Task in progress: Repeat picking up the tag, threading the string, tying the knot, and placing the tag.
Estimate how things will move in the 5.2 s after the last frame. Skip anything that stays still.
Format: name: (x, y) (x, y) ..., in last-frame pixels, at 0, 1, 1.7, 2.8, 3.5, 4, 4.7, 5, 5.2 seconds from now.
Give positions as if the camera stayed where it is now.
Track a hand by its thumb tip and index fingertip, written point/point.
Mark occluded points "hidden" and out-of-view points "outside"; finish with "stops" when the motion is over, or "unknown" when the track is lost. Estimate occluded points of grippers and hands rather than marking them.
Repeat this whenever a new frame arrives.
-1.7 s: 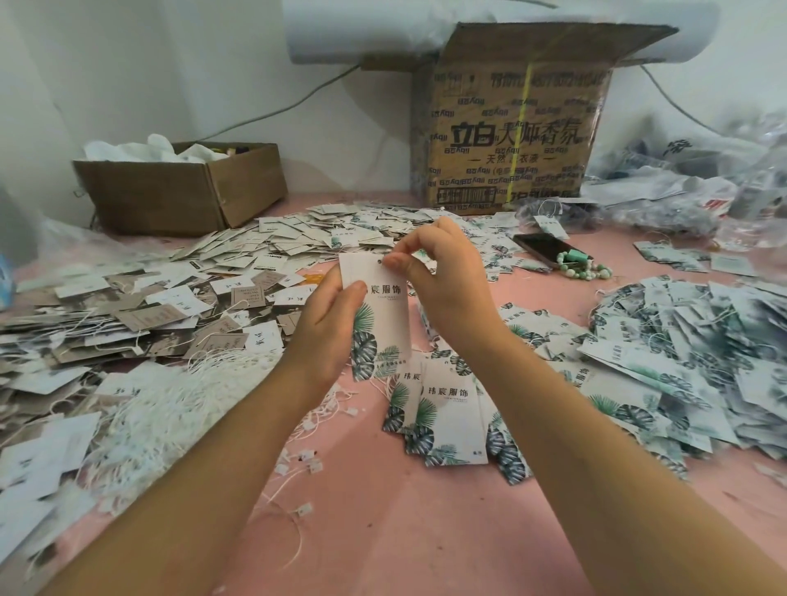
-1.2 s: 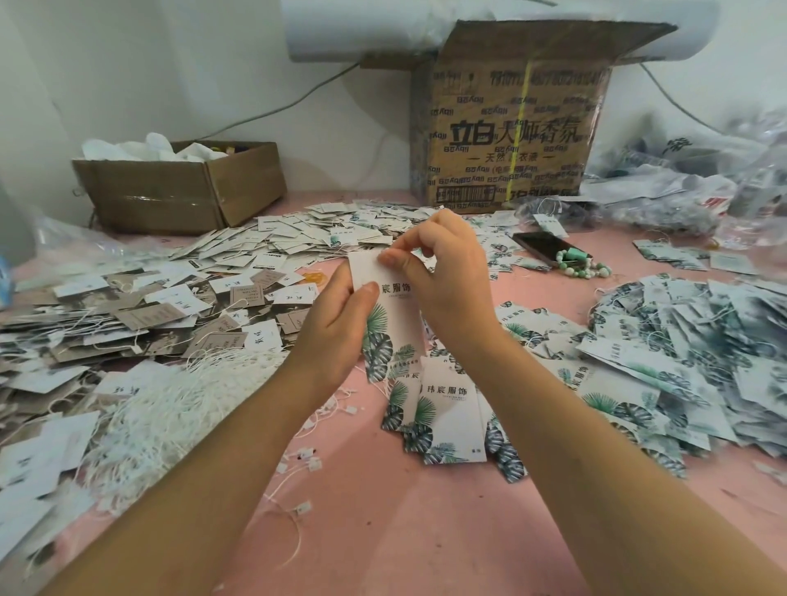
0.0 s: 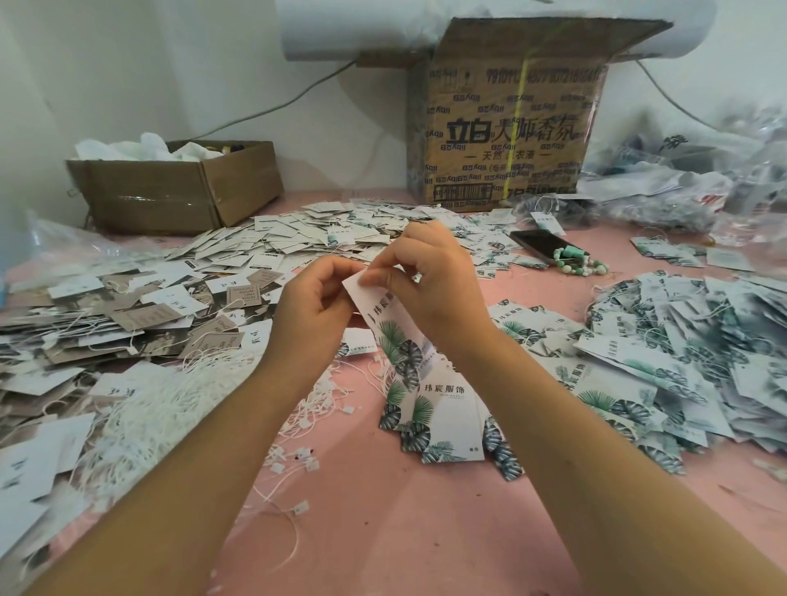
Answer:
white leaf-print tag: (391, 326) (386, 326) (367, 309) (367, 330) (370, 337) (371, 336) (372, 336) (367, 337) (368, 345)
left hand: (358, 287)/(375, 275) (368, 292)/(378, 279) (333, 273)/(336, 277) (341, 269)/(344, 258) (357, 260)/(365, 262) (355, 258)/(364, 260) (361, 257)/(364, 257) (365, 261)/(361, 258) (368, 265)/(364, 262)
right hand: (359, 267)/(372, 267) (358, 271)/(362, 267) (382, 277)/(384, 282) (404, 254)/(400, 250) (365, 263)/(361, 253) (365, 261)/(364, 253) (361, 264)/(366, 257) stops

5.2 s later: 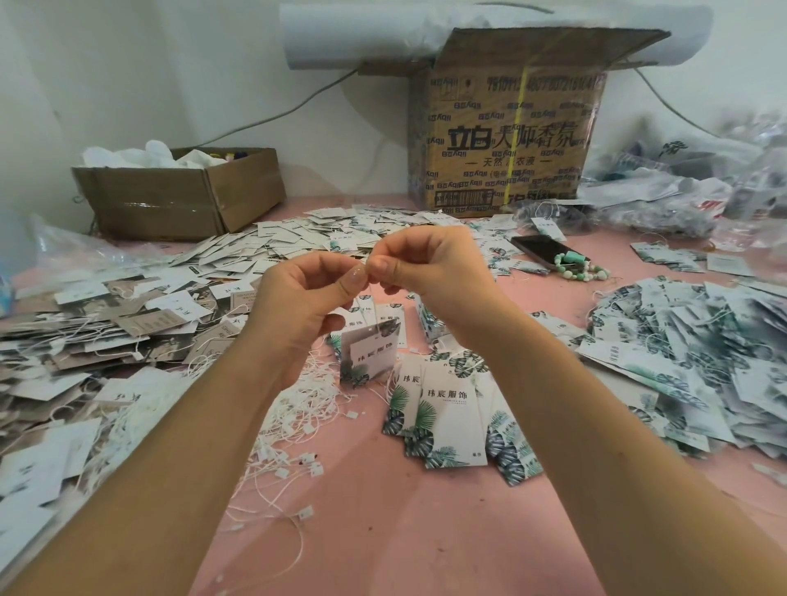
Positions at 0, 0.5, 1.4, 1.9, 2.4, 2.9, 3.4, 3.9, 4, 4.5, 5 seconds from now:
white leaf-print tag: (373, 351) (367, 347) (367, 305) (452, 373) (442, 385) stops
white string with plastic lock: hidden hidden hidden (351, 413) (362, 408) (371, 394) (379, 326) (415, 330) (407, 320) (425, 302) hidden
left hand: (372, 272)/(368, 269) (404, 350)/(388, 306) (367, 288)/(350, 270) (353, 417)/(352, 399) (362, 410)/(365, 402) (370, 399)/(370, 396) (376, 324)/(380, 320) (375, 320)/(379, 320) (374, 311)/(381, 310) (360, 324)/(363, 324) (359, 350)/(343, 338)
right hand: (364, 267)/(366, 269) (388, 243)/(385, 250) (385, 310)/(377, 307) (456, 332)/(456, 350) (448, 334)/(460, 339) (403, 340)/(418, 342) (373, 320)/(386, 338) (460, 317)/(473, 329) (441, 327)/(442, 334) (412, 305)/(403, 304) (428, 324)/(437, 305)

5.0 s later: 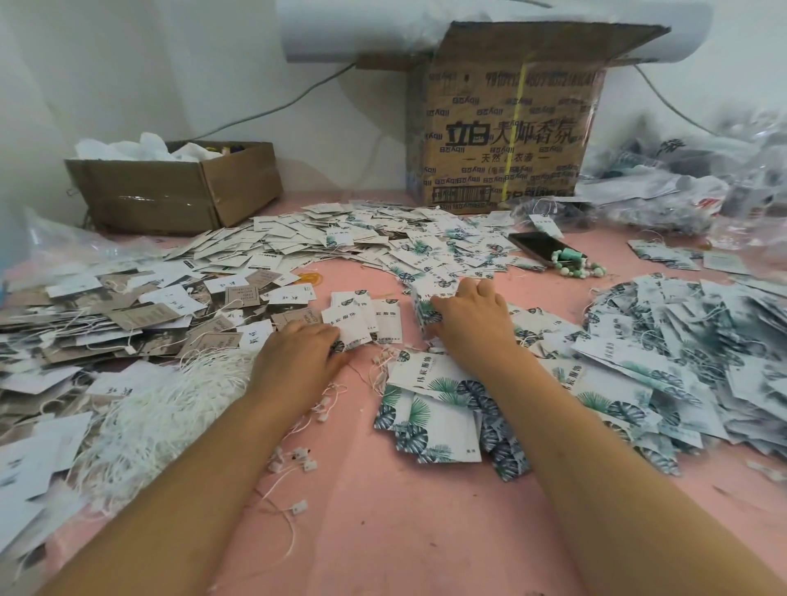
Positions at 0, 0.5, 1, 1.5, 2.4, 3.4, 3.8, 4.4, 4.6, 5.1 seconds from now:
white leaf-print tag: (433, 295) (430, 293) (427, 293) (426, 293) (347, 295) (380, 298) (378, 310) (390, 309) (389, 309) (378, 303)
small white printed tag: (347, 327) (347, 322) (350, 324) (349, 331) (330, 305) hidden hidden hidden hidden hidden
white string with plastic lock: hidden hidden hidden hidden hidden hidden (413, 246) (404, 255) (399, 259) (402, 240)
left hand: (354, 345)/(338, 333) (333, 336)/(342, 318) (332, 344)/(342, 328) (336, 330)/(336, 318) (336, 300)/(323, 290) (357, 280)/(346, 267) (361, 289)/(355, 281) (370, 279)/(366, 264) (370, 280)/(367, 264) (363, 274)/(362, 266)
right hand: (423, 320)/(433, 300) (409, 312)/(423, 306) (432, 308)/(425, 307) (413, 305)/(422, 316) (347, 342)/(337, 312) (385, 281)/(392, 301) (430, 248)/(411, 244) (397, 260)/(395, 254) (395, 254)/(393, 256) (410, 240)/(409, 237)

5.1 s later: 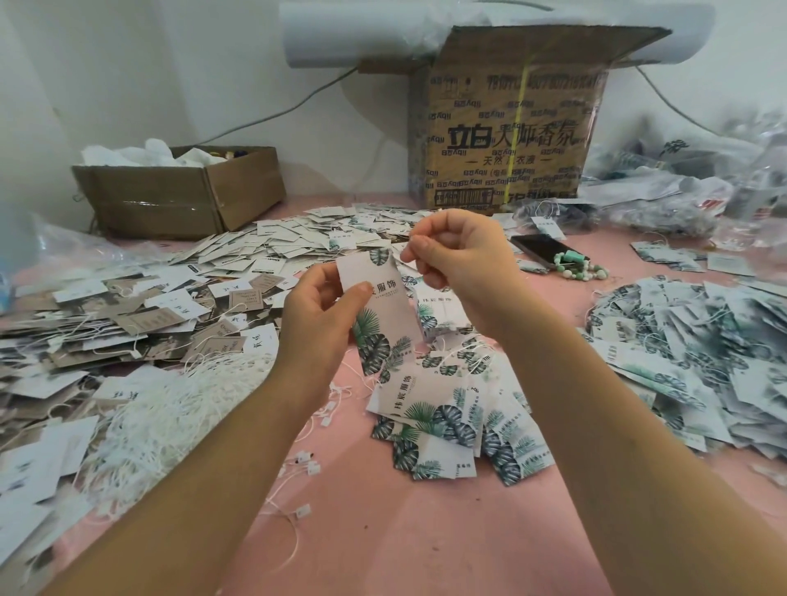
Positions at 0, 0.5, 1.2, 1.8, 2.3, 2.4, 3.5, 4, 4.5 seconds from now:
white leaf-print tag: (380, 310) (373, 306) (375, 304) (378, 305) (389, 305) (389, 307) (356, 337) (362, 336) (378, 338)
white string with plastic lock: (403, 245) (395, 247) (382, 248) (380, 247) hidden hidden (383, 272) (383, 273) (394, 268)
left hand: (365, 278)/(364, 271) (363, 270)/(367, 260) (365, 263)/(374, 254) (368, 263)/(377, 249) (369, 265)/(364, 251) (368, 264)/(363, 254) (333, 264)/(333, 247) (347, 263)/(350, 258) (355, 262)/(361, 265)
right hand: (412, 245)/(411, 242) (395, 248)/(394, 249) (385, 239)/(389, 240) (381, 240)/(387, 243) (365, 250)/(366, 250) (367, 248)/(365, 249) (435, 258)/(432, 253) (417, 264)/(413, 254) (419, 260)/(410, 251)

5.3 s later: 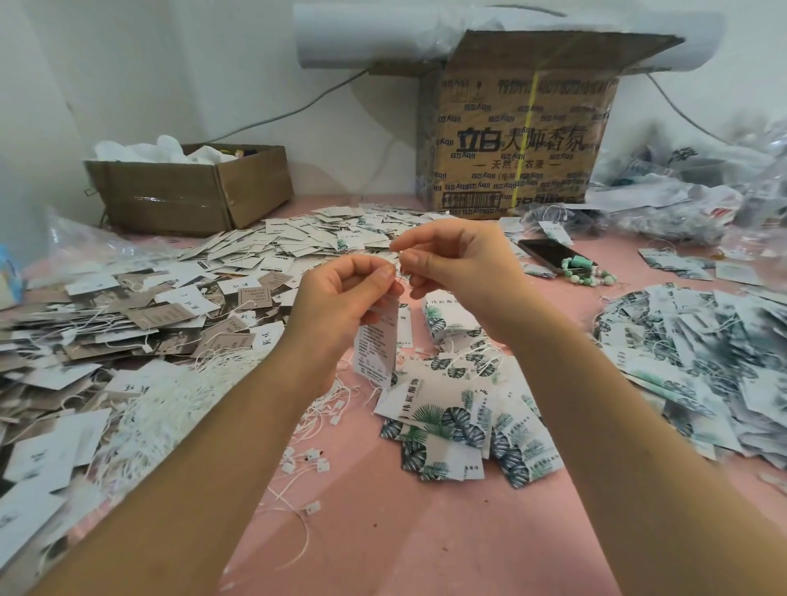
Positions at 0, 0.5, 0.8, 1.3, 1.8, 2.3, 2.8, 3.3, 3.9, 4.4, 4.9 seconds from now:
white leaf-print tag: (387, 339) (389, 341) (389, 341) (386, 342) (386, 343) (391, 342) (388, 342) (390, 319) (393, 294) (377, 303) (472, 373)
left hand: (391, 268)/(399, 269) (393, 264)/(400, 270) (392, 265)/(400, 268) (397, 270)/(402, 272) (396, 274)/(401, 274) (401, 269)/(388, 266) (389, 263)/(371, 257) (404, 317)/(384, 262) (376, 272)/(366, 241) (363, 270)/(348, 245) (348, 389)/(371, 376)
right hand: (400, 261)/(391, 248) (402, 266)/(392, 248) (395, 265)/(395, 267) (397, 266)/(394, 265) (393, 269)/(394, 261) (390, 265)/(392, 264) (385, 267)/(389, 264) (398, 237)/(401, 227) (413, 285)/(402, 280) (401, 299)/(396, 286) (481, 332)/(458, 346)

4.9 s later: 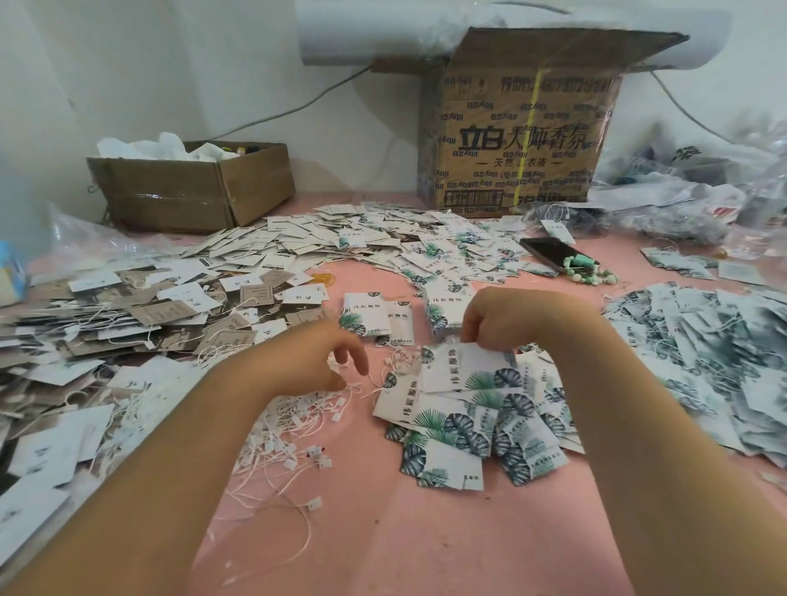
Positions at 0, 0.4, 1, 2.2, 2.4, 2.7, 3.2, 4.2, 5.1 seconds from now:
white string with plastic lock: (353, 388) (360, 391) (383, 326) (427, 339) (398, 317) (424, 319) (396, 327) hidden hidden
left hand: (350, 386)/(372, 374) (358, 388)/(357, 389) (386, 322)/(385, 326) (396, 354)/(388, 333) (411, 345)/(411, 312) (391, 330)/(394, 340) (394, 326)/(405, 333) (371, 333)/(364, 316) (374, 322)/(366, 318)
right hand: (483, 330)/(459, 344) (481, 340)/(479, 346) (385, 329)/(390, 328) (461, 315)/(455, 321) (410, 311)/(412, 318) (463, 294)/(456, 303) (398, 341)/(378, 315) (434, 327)/(450, 322) (434, 300)/(443, 309)

